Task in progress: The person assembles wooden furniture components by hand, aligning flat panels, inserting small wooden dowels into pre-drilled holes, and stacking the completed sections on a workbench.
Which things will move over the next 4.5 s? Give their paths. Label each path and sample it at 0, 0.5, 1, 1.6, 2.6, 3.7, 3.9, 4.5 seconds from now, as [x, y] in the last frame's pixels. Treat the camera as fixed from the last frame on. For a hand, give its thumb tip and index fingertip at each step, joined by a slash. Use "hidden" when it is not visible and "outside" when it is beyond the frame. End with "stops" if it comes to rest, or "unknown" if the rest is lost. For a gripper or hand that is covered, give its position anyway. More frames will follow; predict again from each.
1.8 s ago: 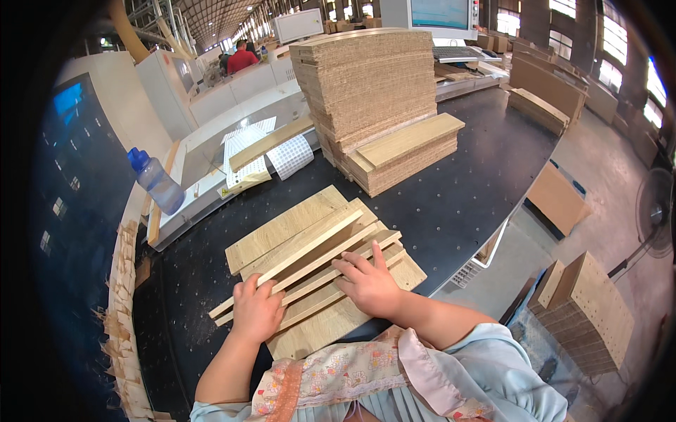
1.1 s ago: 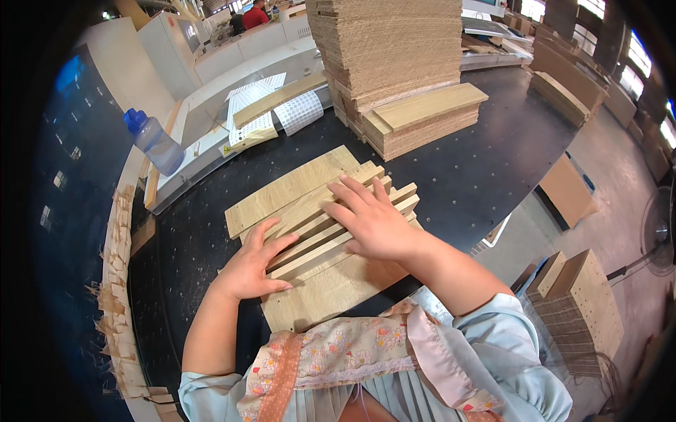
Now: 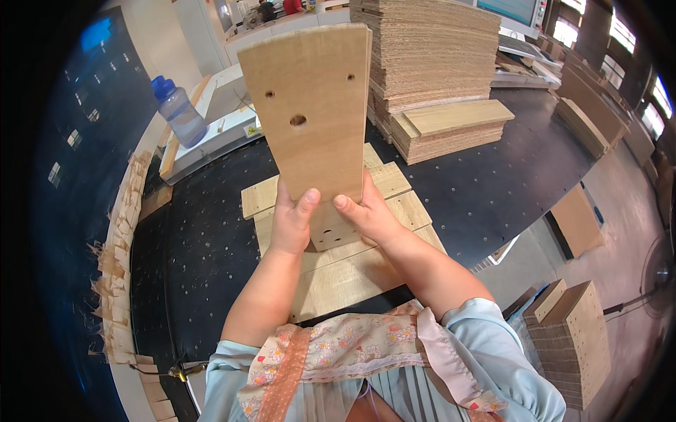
bundle of drilled wooden panels: [319, 142] [300, 149] [296, 159] [318, 152] [337, 144] [318, 207] [324, 213] [381, 235]
left hand: [318, 194]/[306, 162] [319, 202]/[298, 173] [278, 188]/[284, 138] [296, 199]/[264, 156] [336, 212]/[315, 189] [294, 188]/[316, 192] [303, 197]/[324, 202] [377, 265]/[378, 279]
right hand: [336, 201]/[341, 166] [325, 213]/[341, 176] [337, 231]/[338, 177] [330, 219]/[337, 169] [344, 230]/[345, 193] [360, 237]/[353, 234] [373, 251]/[366, 243] [450, 285]/[436, 276]

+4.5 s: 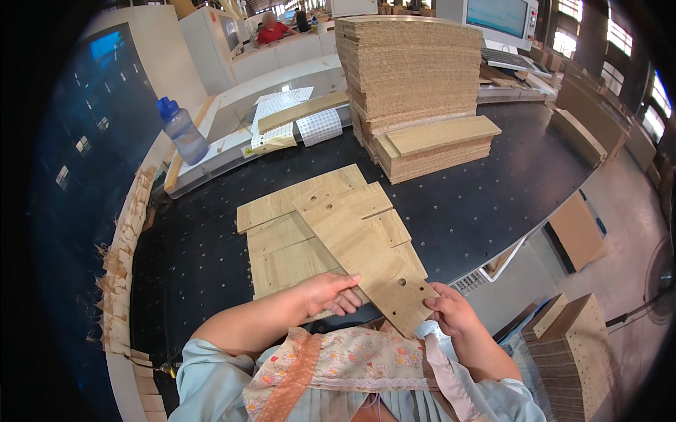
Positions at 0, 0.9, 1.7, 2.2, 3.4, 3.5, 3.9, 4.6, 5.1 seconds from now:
bundle of drilled wooden panels: [361, 251] [371, 254] [360, 240] [338, 222] [346, 225] [347, 227] [349, 227] [349, 229] [372, 257]
small round white stickers: hidden hidden hidden hidden hidden hidden hidden [309, 140] [470, 282]
left hand: [357, 279]/[360, 293] [344, 288]/[361, 264] [355, 278]/[368, 262] [356, 274]/[357, 266] [357, 275]/[362, 264] [359, 276]/[363, 263] [360, 276]/[364, 264] [348, 273]/[356, 261] [331, 269]/[342, 253]
right hand: [428, 300]/[415, 291] [441, 301]/[443, 291] [343, 163]/[351, 154] [320, 126]/[316, 120] [320, 122]/[315, 121] [321, 123]/[316, 121] [321, 122]/[318, 121] [312, 138]/[313, 133] [471, 280]/[473, 276]

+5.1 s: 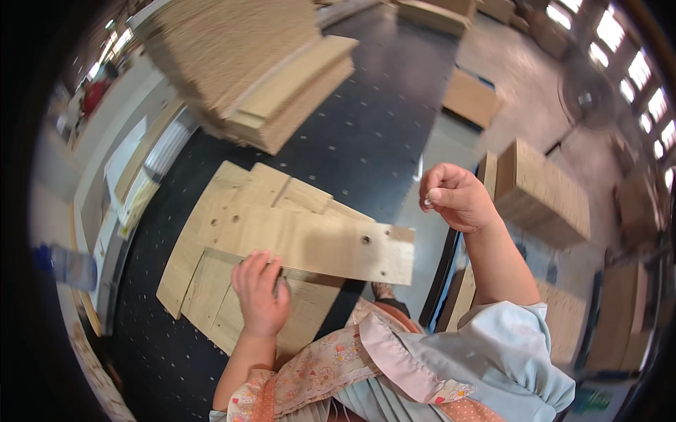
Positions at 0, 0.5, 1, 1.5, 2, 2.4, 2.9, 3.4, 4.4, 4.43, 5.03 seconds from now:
bundle of drilled wooden panels: [306, 243] [317, 247] [318, 251] [317, 250] [317, 250] [317, 250] [317, 251] [303, 247] [276, 239] [271, 235] [246, 228]
small round white stickers: [428, 203] [390, 262] [390, 269] [384, 268] [395, 271] [393, 269] [377, 271] [374, 268] hidden hidden hidden
left hand: [279, 284]/[276, 261] [300, 278]/[299, 221] [308, 277]/[298, 221] unknown
right hand: [426, 200]/[427, 195] [393, 265]/[393, 263] [392, 273]/[392, 267] [386, 269]/[391, 262] [397, 273]/[400, 267] [395, 271]/[401, 267] [381, 268]/[385, 266] [381, 270]/[378, 283] [196, 136]/[192, 139] [193, 133]/[189, 135] [175, 138]/[169, 137]

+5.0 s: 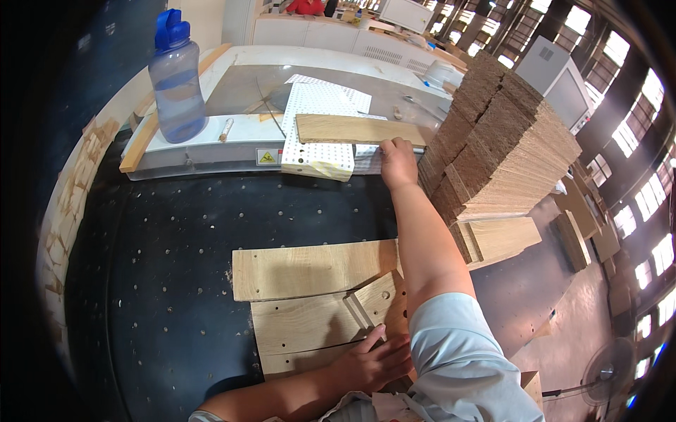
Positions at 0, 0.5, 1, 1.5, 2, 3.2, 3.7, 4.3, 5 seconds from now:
bundle of drilled wooden panels: [389, 311] [392, 312] [394, 313] [393, 312] [392, 314] [399, 343] [391, 342] [393, 340] [406, 351]
left hand: [394, 375]/[408, 363] [396, 374]/[411, 364] [392, 374]/[409, 362] [393, 374]/[415, 362] [396, 377]/[415, 361] [364, 349]/[396, 327] [362, 345]/[391, 328] [362, 346]/[391, 325] [366, 363]/[397, 340]
right hand: [385, 155]/[383, 149] [388, 159]/[388, 157] [373, 159]/[371, 159] [373, 157]/[371, 157] [371, 157]/[369, 156] [449, 420]/[453, 417] [448, 418]/[451, 416] [444, 414]/[450, 410] [509, 374]/[513, 372]

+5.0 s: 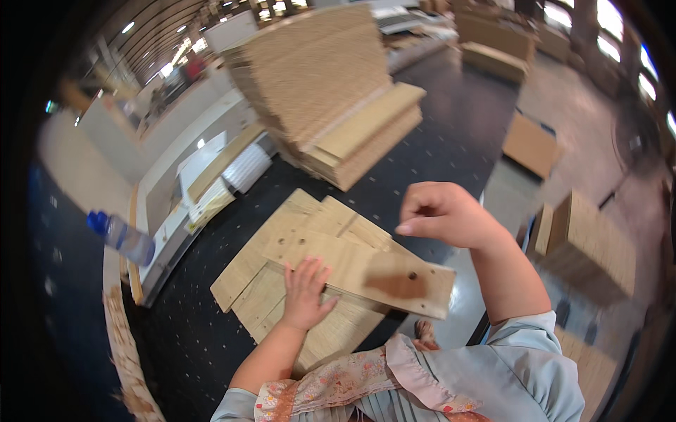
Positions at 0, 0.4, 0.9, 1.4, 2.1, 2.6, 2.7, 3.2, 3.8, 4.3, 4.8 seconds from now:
bundle of drilled wooden panels: [354, 270] [301, 261] [265, 257] [268, 260] [364, 273] [324, 276] [322, 274] [318, 275] [315, 274] [341, 271] [363, 270]
left hand: [335, 300]/[329, 267] [351, 297]/[351, 272] [344, 294]/[346, 279] [347, 296]/[352, 279] [330, 299]/[333, 270] [307, 290]/[310, 263] [307, 288]/[311, 262] [304, 291]/[306, 264] [305, 289]/[307, 264] [303, 288]/[307, 263] [316, 291]/[317, 266]
right hand: [402, 232]/[411, 226] [255, 170]/[248, 168] [244, 170]/[237, 170] [242, 168]/[240, 169] [458, 257]/[464, 253] [441, 310]/[445, 306] [442, 308]/[445, 304] [443, 304]/[442, 303] [443, 301]/[447, 271] [432, 296]/[425, 270] [428, 284]/[425, 278]

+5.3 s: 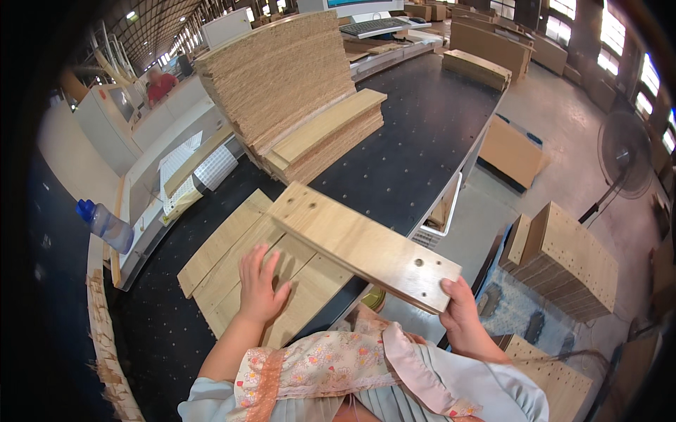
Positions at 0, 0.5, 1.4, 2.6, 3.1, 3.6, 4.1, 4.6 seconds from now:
bundle of drilled wooden panels: [361, 246] [441, 150] [421, 131] stops
flat oak-look panel: [308, 295] [308, 295] [308, 295] [263, 287] [240, 263] [216, 246] [219, 251] [217, 257]
flat oak-look panel: [220, 243] [220, 243] [220, 243] [220, 243] [220, 243] [214, 235] [209, 228] [209, 240]
left hand: [288, 285]/[277, 254] [311, 318]/[296, 278] [273, 339]/[239, 310] [238, 337]/[215, 326] [209, 308]/[195, 300] [186, 293]/[175, 286] [183, 296]/[167, 286] [185, 301]/[166, 286]
right hand: [446, 280]/[435, 264] [487, 181]/[484, 179] [486, 157]/[488, 158] [327, 232]/[328, 214] [295, 217]/[296, 195] [261, 200]/[265, 179] [262, 210]/[261, 179] [261, 219]/[254, 193]

